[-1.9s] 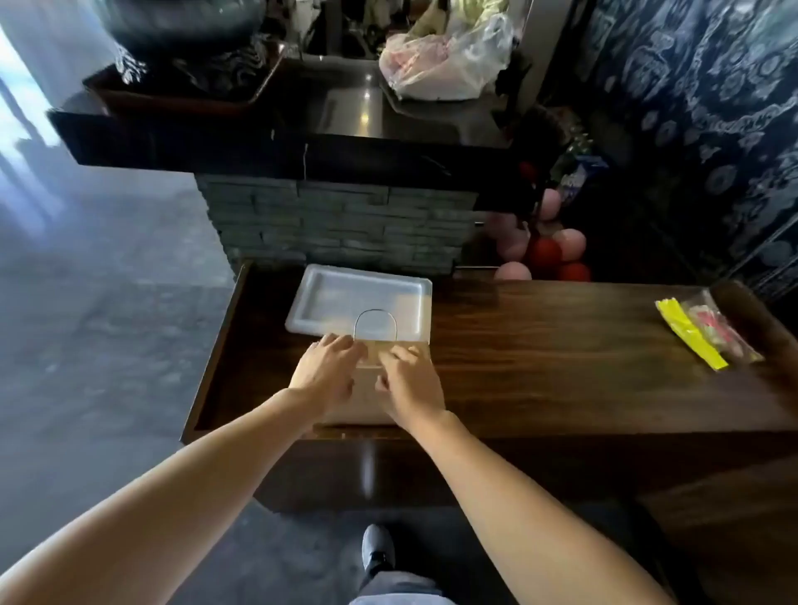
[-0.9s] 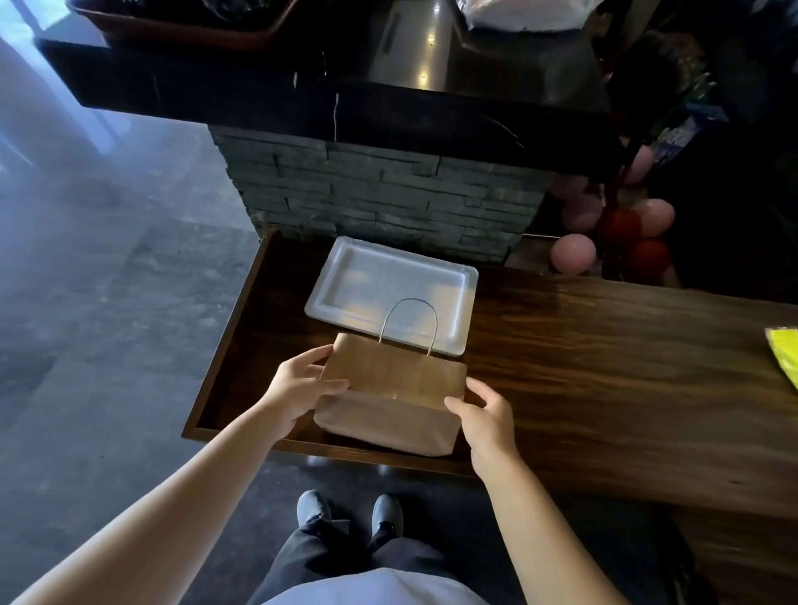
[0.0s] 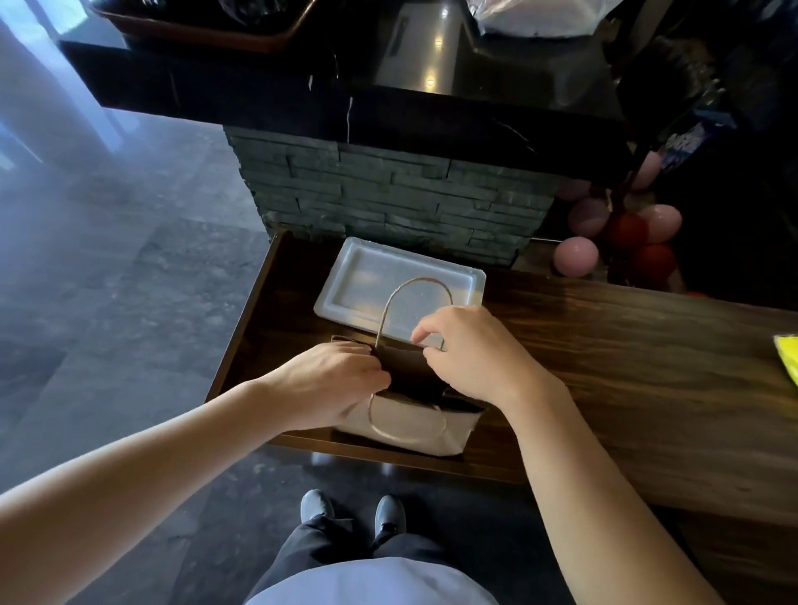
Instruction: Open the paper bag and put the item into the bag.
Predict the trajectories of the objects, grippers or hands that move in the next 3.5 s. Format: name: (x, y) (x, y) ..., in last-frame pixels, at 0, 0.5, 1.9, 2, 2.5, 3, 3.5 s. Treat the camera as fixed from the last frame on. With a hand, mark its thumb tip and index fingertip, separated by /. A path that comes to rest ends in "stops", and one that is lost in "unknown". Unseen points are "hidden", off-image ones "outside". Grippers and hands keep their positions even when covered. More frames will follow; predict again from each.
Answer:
left hand: (365, 394)/(381, 387) (372, 424)/(414, 401) (392, 410)/(390, 397) (395, 414)/(392, 389) (401, 402)/(385, 374) (397, 398)/(387, 379) (404, 405)/(402, 397)
right hand: (430, 340)/(410, 333) (414, 383)/(389, 370) (416, 402)/(425, 398) (413, 394)/(425, 389) (439, 406)/(443, 406) (429, 387)/(434, 387) (431, 402)/(446, 395)

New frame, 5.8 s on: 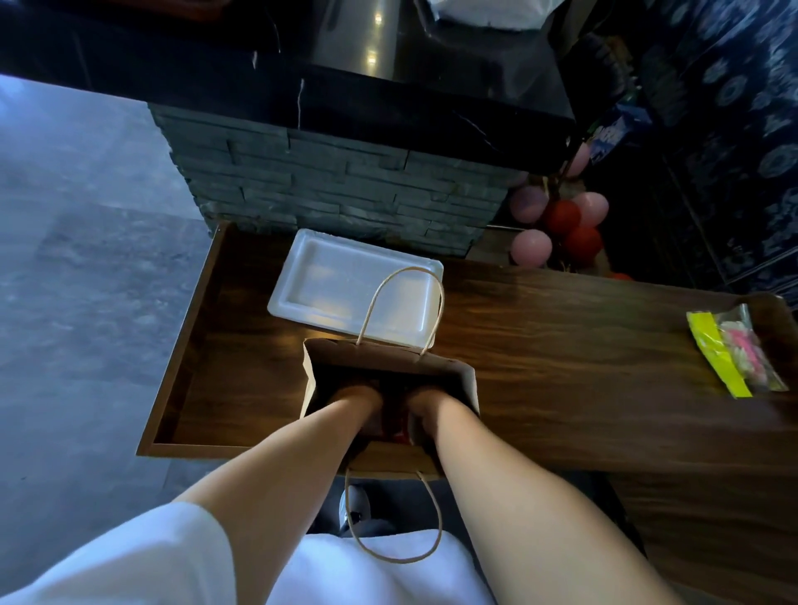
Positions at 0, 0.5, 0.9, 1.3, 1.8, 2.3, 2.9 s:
small red box: (394, 422) (389, 425) (369, 415) (392, 414) (404, 408) (399, 411) (389, 425)
left hand: (382, 389)/(368, 392) (372, 397)/(361, 389) (362, 370)/(359, 372) (381, 378)/(387, 396) (374, 377)/(384, 391) (372, 377)/(371, 381) (366, 406)/(375, 399)
right hand: (407, 391)/(394, 405) (404, 379)/(389, 386) (402, 389)/(406, 387) (425, 366)/(416, 383) (428, 369)/(428, 383) (430, 369)/(426, 385) (428, 374)/(419, 387)

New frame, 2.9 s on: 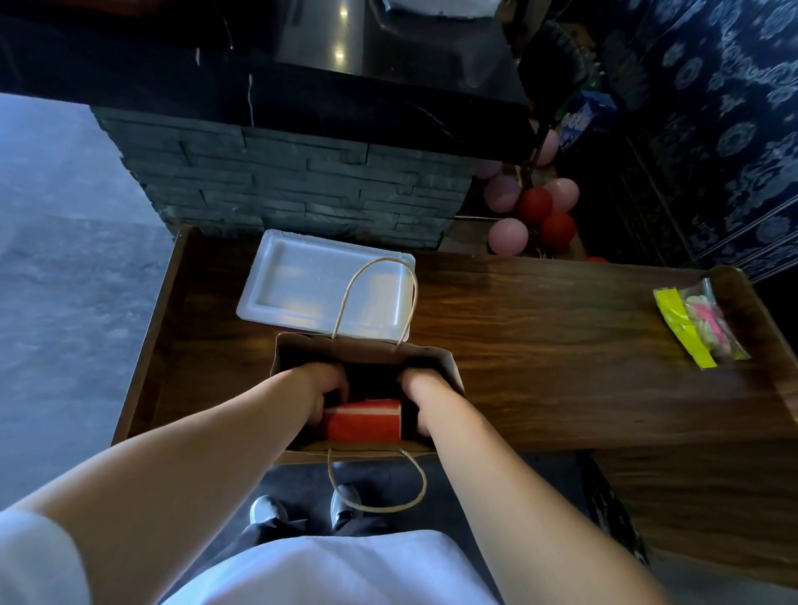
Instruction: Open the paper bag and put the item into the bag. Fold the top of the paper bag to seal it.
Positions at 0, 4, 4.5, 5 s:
brown paper bag with handles: (367, 397) (367, 397) (354, 389) (354, 383)
small red box: (363, 420) (371, 399) stops
left hand: (339, 403)/(348, 396) (267, 417)/(278, 370) (276, 435)/(289, 394) (285, 410)/(294, 398)
right hand: (400, 367)/(392, 380) (441, 446)/(438, 385) (404, 423)/(406, 397) (411, 386)/(420, 348)

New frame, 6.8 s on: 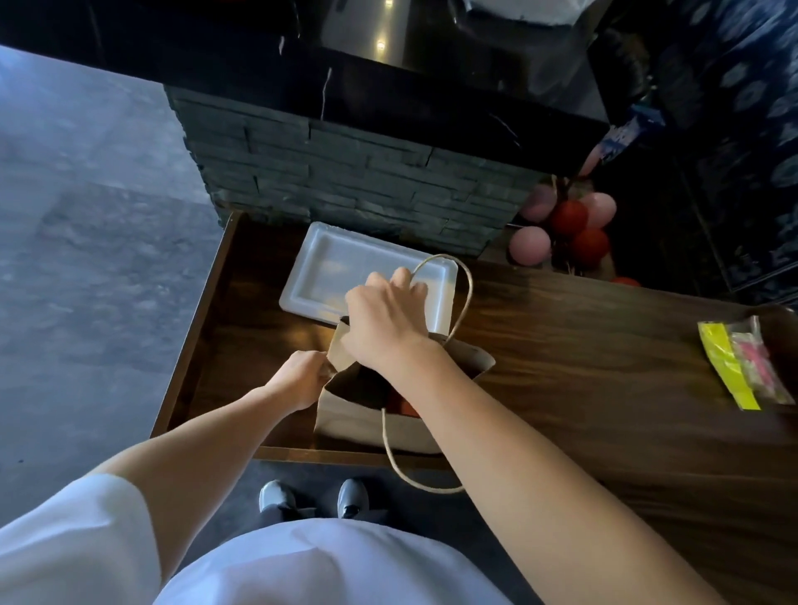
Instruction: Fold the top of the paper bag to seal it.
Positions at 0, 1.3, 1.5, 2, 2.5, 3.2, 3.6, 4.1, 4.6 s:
brown paper bag with handles: (397, 389) (404, 386) (401, 403) (399, 420) (399, 416) (398, 412) stops
left hand: (331, 379)/(332, 383) (340, 394)/(357, 369) (343, 365)/(348, 379) (382, 421)/(388, 406) (344, 414)/(349, 401) (360, 411)/(366, 375) (333, 432)/(333, 416) (327, 440)/(330, 438) (333, 445)/(329, 438)
right hand: (346, 325)/(355, 311) (457, 416)/(469, 371) (466, 378)/(457, 390) (417, 413)/(404, 405) (448, 429)/(446, 403) (450, 405)/(451, 405) (454, 408)/(467, 386) (451, 431)/(458, 435) (448, 432)/(453, 432)

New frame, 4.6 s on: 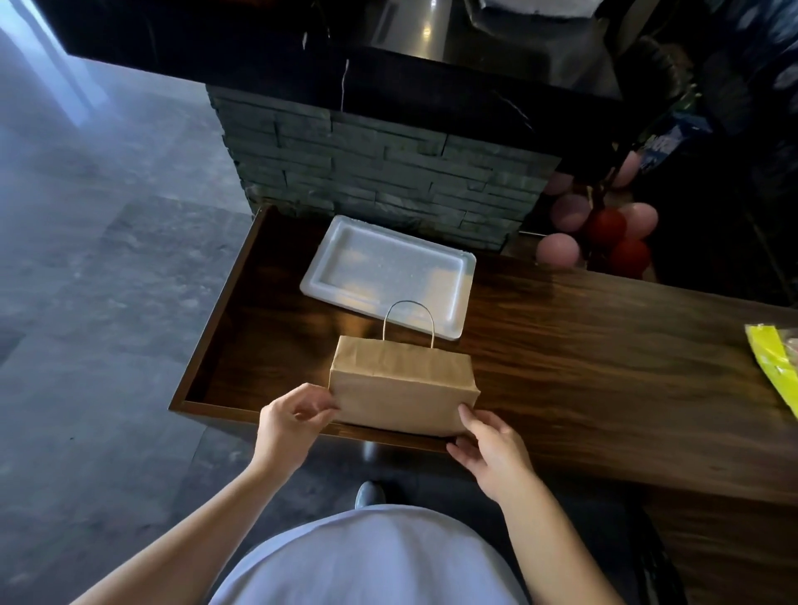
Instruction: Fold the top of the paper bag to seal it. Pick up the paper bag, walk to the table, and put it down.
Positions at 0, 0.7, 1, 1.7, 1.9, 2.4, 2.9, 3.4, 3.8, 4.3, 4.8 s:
brown paper bag with handles: (401, 385) (400, 383) (397, 385) (388, 385) (393, 383) (393, 386) (177, 388) outside hidden hidden hidden
left hand: (338, 414)/(334, 406) (334, 391)/(329, 408) (330, 395)/(327, 411) (350, 380)/(360, 366) (336, 381)/(348, 366) (341, 377)/(347, 372) (89, 407)/(93, 391) outside unknown
right hand: (454, 411)/(459, 412) (458, 413)/(460, 419) (456, 418)/(458, 425) (424, 389)/(418, 371) (444, 398)/(443, 376) (439, 386)/(439, 379) (252, 352)/(245, 345) outside unknown

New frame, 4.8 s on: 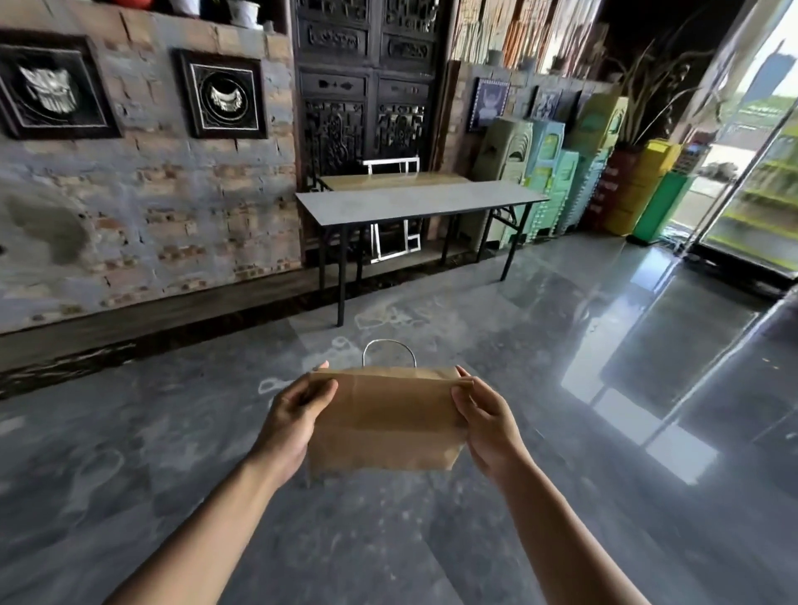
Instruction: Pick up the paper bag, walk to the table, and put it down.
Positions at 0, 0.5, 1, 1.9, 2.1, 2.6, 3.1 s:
brown paper bag with handles: (387, 419) (397, 249) (400, 196) (379, 178) (376, 181) stops
left hand: (335, 386)/(342, 372) (369, 231)/(367, 224) (382, 183)/(380, 182) (366, 180)/(366, 178) (364, 184)/(364, 182) (361, 186)/(360, 184) (358, 187)/(360, 182)
right hand: (451, 390)/(441, 381) (431, 233)/(427, 230) (424, 184)/(419, 182) (393, 176)/(389, 173) (388, 181)/(386, 177) stops

